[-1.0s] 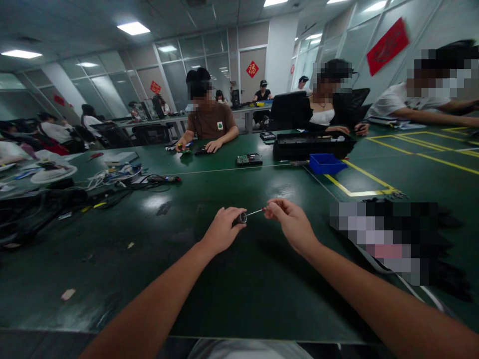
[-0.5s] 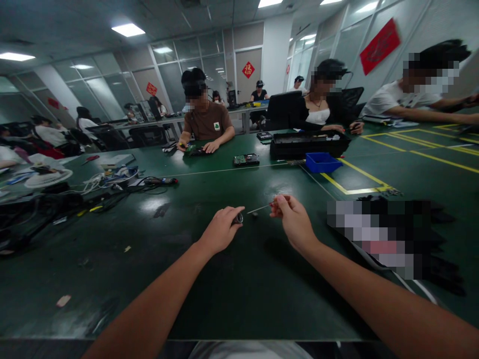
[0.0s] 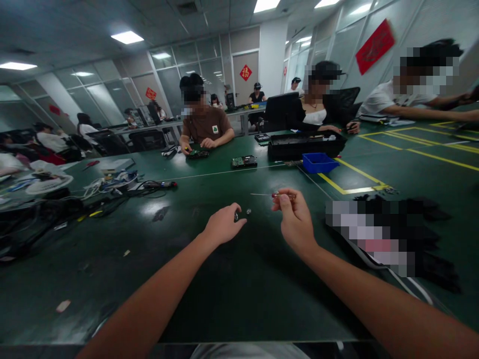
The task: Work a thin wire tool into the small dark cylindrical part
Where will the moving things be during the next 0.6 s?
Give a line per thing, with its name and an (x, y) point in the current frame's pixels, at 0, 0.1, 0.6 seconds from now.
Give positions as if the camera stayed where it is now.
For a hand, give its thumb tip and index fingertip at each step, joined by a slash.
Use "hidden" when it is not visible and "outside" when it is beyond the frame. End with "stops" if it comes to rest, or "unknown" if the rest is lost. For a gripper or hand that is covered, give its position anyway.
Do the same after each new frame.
small dark cylindrical part: (236, 215) (239, 215) (240, 205)
left hand: (245, 220)/(241, 212) (248, 218)/(245, 212) (248, 207)/(245, 208)

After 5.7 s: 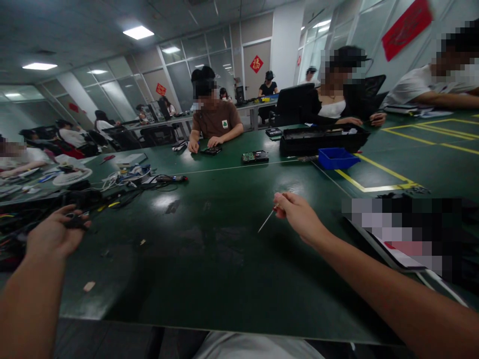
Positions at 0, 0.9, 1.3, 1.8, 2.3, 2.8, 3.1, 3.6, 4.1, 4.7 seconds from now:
right hand: (275, 194)/(273, 205) (280, 196)/(276, 200) (280, 196)/(276, 200) (275, 198)/(277, 208) (276, 200)/(271, 208) (277, 201)/(270, 209) (276, 203)/(272, 205) (283, 195)/(280, 202) stops

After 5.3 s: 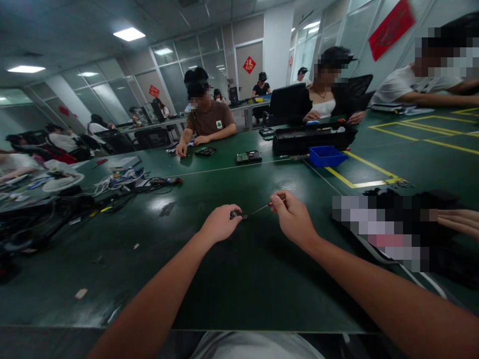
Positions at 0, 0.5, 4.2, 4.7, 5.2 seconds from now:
small dark cylindrical part: (235, 213) (245, 217) hidden hidden (56, 240)
left hand: (241, 217)/(242, 213) (252, 221)/(249, 217) unknown

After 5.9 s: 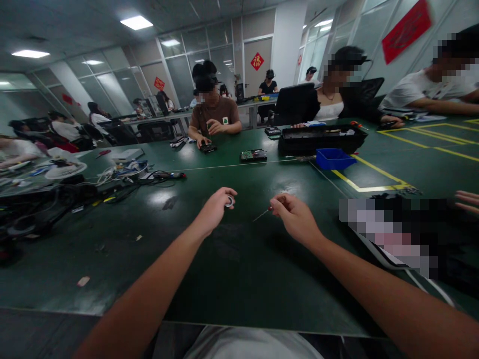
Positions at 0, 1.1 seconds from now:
small dark cylindrical part: (228, 202) (245, 212)
left hand: (229, 204)/(235, 197) (250, 219)/(253, 206)

